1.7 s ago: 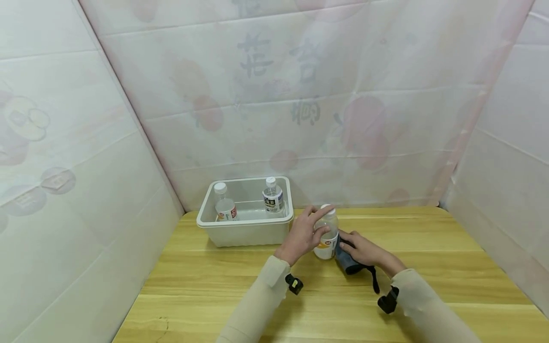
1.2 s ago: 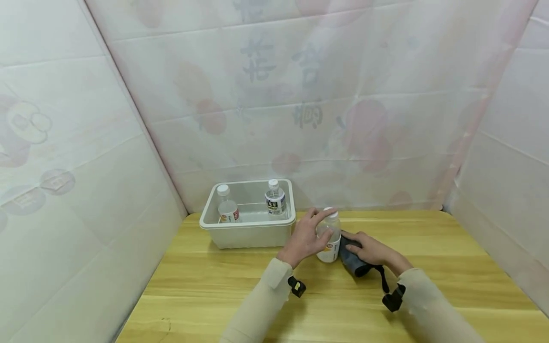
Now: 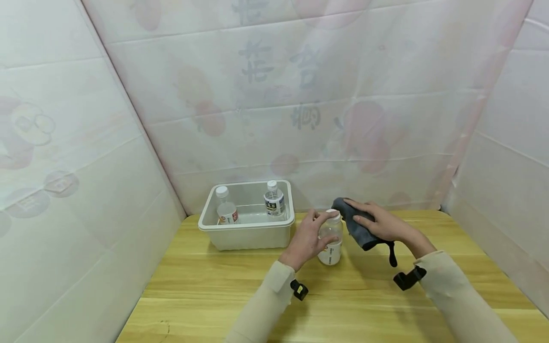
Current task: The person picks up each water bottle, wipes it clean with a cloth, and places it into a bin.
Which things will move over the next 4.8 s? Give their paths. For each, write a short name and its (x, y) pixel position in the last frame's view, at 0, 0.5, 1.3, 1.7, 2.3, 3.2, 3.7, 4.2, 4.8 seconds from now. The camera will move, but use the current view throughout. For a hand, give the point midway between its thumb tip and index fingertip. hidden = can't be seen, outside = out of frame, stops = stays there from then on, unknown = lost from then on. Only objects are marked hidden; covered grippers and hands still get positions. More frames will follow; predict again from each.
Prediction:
dark gray cloth: (359, 228) (353, 225) (354, 234) (355, 239) (355, 248) (358, 251) (362, 230) (358, 226) (356, 232)
right hand: (359, 210) (353, 210) (352, 217) (352, 220) (352, 230) (357, 233) (362, 213) (357, 209) (352, 216)

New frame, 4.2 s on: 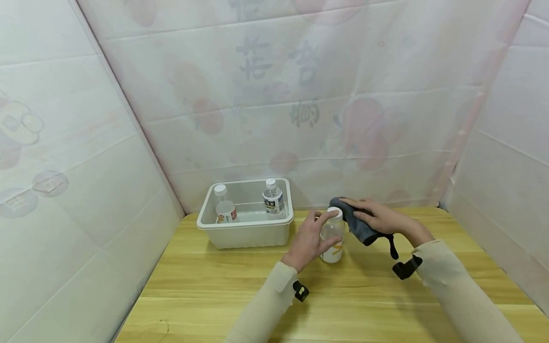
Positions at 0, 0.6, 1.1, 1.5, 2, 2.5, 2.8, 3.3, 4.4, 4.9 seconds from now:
dark gray cloth: (357, 224) (355, 231) (356, 235) (356, 241) (355, 246) (354, 254) (354, 256) stops
right hand: (356, 208) (351, 214) (351, 217) (351, 223) (351, 228) (350, 237) (350, 240) (350, 242) (353, 245) (351, 240)

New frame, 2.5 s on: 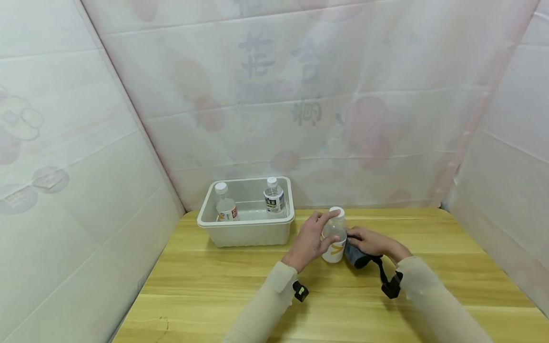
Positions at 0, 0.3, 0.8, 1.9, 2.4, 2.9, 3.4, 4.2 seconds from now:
clear bottle with white and orange label: (335, 236) (335, 236) (335, 237) (335, 236) (334, 234) (330, 233) (324, 222) (316, 193)
left hand: (349, 225) (349, 225) (349, 225) (349, 224) (346, 224) (342, 222) (337, 210) (327, 181)
right hand: (351, 237) (351, 239) (351, 241) (354, 245) (351, 240) (353, 229) (354, 222) (352, 213)

